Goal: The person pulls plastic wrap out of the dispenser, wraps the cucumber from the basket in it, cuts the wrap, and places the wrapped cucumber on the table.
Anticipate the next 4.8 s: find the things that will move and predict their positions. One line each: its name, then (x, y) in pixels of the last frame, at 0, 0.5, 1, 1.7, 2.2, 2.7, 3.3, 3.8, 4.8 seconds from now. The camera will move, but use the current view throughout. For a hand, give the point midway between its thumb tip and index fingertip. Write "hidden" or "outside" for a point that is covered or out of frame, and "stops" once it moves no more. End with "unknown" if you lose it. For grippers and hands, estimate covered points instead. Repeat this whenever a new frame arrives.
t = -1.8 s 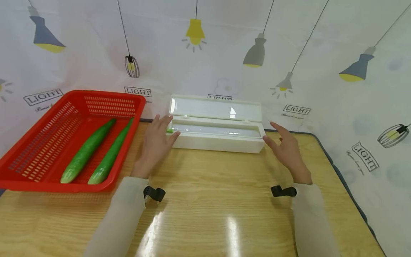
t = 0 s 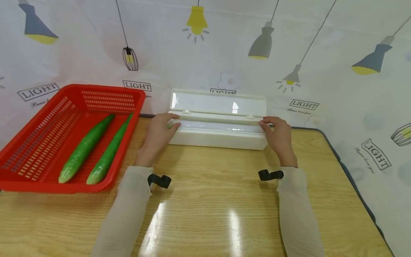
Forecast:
left hand: (182, 121) (181, 120) (182, 120) (183, 117) (183, 115) (183, 114) (183, 113) (182, 112) (180, 108)
right hand: (258, 123) (259, 121) (259, 122) (260, 123) (260, 122) (261, 121) (263, 120) (265, 119) (272, 117)

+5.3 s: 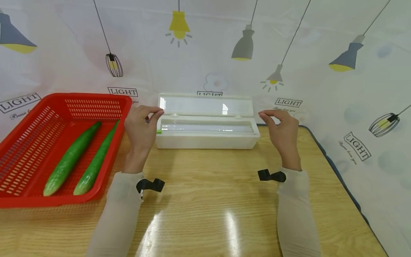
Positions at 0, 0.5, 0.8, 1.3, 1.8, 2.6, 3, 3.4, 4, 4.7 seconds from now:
clear plastic wrap sheet: (209, 121) (210, 121) (210, 120) (210, 118) (210, 116) (211, 115) (210, 115) (210, 115) (211, 111) (212, 109)
left hand: (165, 110) (164, 108) (163, 107) (162, 104) (160, 100) (157, 95) (156, 95) (155, 96) (154, 87) (152, 80)
right hand: (259, 114) (261, 113) (263, 111) (265, 108) (266, 105) (272, 100) (272, 101) (273, 101) (276, 91) (284, 86)

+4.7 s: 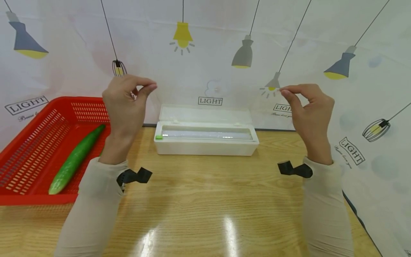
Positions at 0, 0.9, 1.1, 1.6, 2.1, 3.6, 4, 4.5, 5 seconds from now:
clear plastic wrap sheet: (213, 113) (214, 123) (213, 136) (212, 155) (209, 165) (206, 174) (205, 173) (205, 176) (204, 177)
left hand: (158, 85) (152, 113) (152, 136) (157, 179) (161, 192) (164, 212) (164, 215) (161, 221) (157, 223)
right hand: (281, 92) (290, 114) (288, 136) (285, 167) (273, 186) (254, 209) stops

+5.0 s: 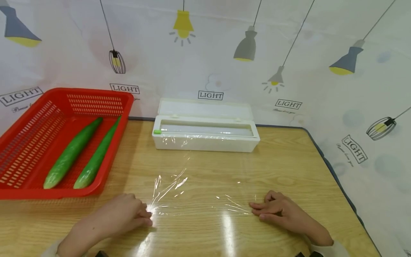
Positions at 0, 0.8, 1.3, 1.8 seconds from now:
left hand: (154, 220) (113, 141) (83, 128) (70, 130)

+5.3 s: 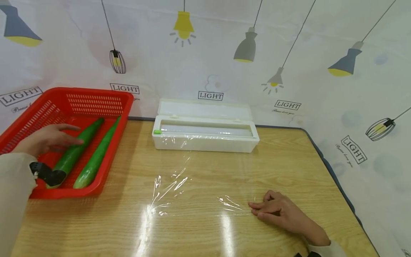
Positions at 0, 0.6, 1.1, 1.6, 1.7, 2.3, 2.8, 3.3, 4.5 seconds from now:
thick green cucumber: (74, 153) (72, 149) (70, 145) (69, 140) (69, 138) (78, 126) (89, 120) (101, 119) (143, 129)

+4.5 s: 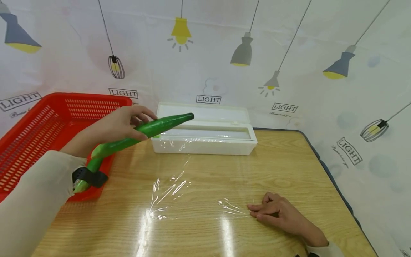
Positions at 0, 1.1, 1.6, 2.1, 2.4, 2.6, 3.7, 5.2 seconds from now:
thick green cucumber: (142, 133) (177, 153) (191, 161) (199, 169) (201, 175) (202, 177) (204, 190) (202, 193)
left hand: (155, 129) (186, 151) (199, 159) (207, 167) (210, 173) (210, 175) (212, 187) (202, 182)

